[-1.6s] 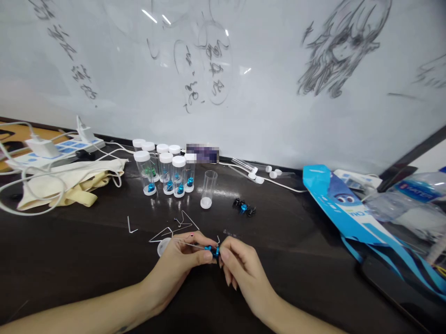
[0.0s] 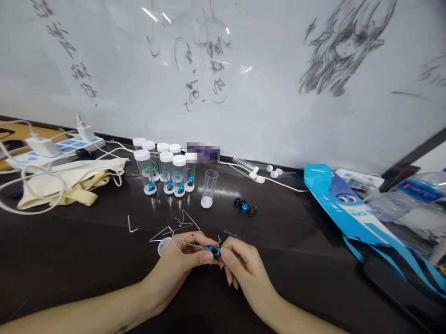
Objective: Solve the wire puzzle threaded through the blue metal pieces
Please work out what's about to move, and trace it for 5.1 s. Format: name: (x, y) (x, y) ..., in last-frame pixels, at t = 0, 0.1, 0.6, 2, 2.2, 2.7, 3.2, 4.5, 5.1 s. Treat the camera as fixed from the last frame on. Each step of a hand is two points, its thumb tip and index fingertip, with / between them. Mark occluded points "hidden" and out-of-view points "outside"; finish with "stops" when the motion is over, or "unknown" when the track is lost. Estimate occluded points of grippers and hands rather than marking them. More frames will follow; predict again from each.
right hand: (220, 248)/(223, 266) (219, 249)/(222, 265) (216, 253)/(221, 258) (220, 249)/(224, 270) (216, 254)/(222, 259) (216, 255)/(221, 255) (218, 252)/(223, 265) stops

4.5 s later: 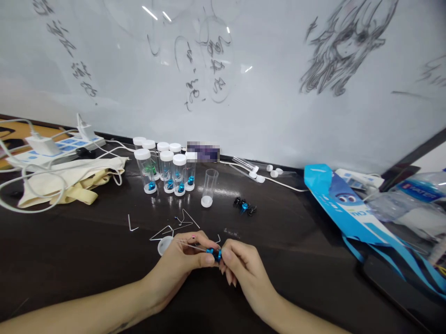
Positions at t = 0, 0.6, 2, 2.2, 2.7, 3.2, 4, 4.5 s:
right hand: (220, 247)/(224, 269) (220, 249)/(225, 266) (216, 253)/(225, 266) (219, 250)/(224, 268) (218, 252)/(224, 269) stops

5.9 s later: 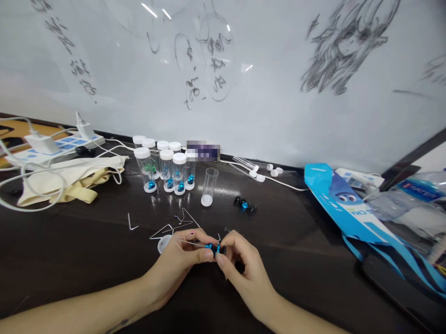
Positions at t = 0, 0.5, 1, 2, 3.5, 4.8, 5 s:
right hand: (217, 253)/(222, 261) (219, 251)/(224, 265) (216, 252)/(222, 255) (218, 251)/(223, 259) (218, 250)/(223, 263) (220, 248)/(224, 260) (222, 244)/(224, 270)

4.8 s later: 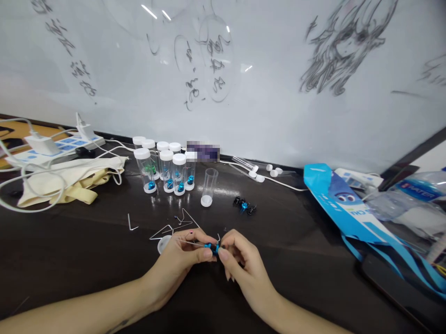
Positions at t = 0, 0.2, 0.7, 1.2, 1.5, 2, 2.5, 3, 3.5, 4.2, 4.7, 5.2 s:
right hand: (219, 248)/(223, 260) (222, 244)/(224, 270) (217, 251)/(221, 254) (218, 252)/(221, 251) (221, 246)/(225, 269) (220, 247)/(222, 262) (218, 249)/(223, 260) (218, 249)/(222, 268) (220, 249)/(223, 271) (220, 247)/(224, 272) (222, 246)/(225, 276) (222, 246)/(226, 275)

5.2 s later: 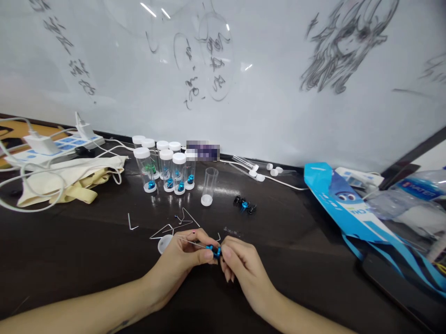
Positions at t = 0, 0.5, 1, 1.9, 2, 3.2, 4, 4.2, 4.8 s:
right hand: (222, 246)/(227, 275) (221, 249)/(226, 272) (219, 251)/(224, 269) (217, 253)/(221, 260) (216, 253)/(221, 260) (219, 249)/(222, 269) (218, 251)/(220, 263) (222, 247)/(223, 267) (217, 251)/(222, 263)

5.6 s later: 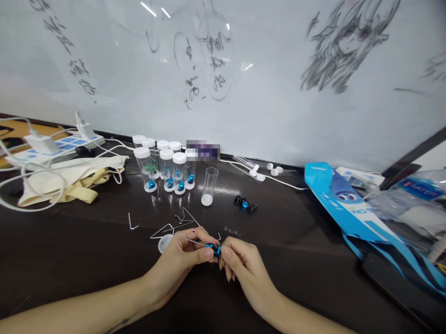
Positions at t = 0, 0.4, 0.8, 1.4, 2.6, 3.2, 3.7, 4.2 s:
right hand: (220, 247)/(223, 269) (220, 249)/(223, 269) (217, 252)/(219, 248) (218, 250)/(222, 259) (218, 251)/(221, 258) (222, 248)/(222, 269) (222, 245)/(221, 269) (221, 247)/(221, 264)

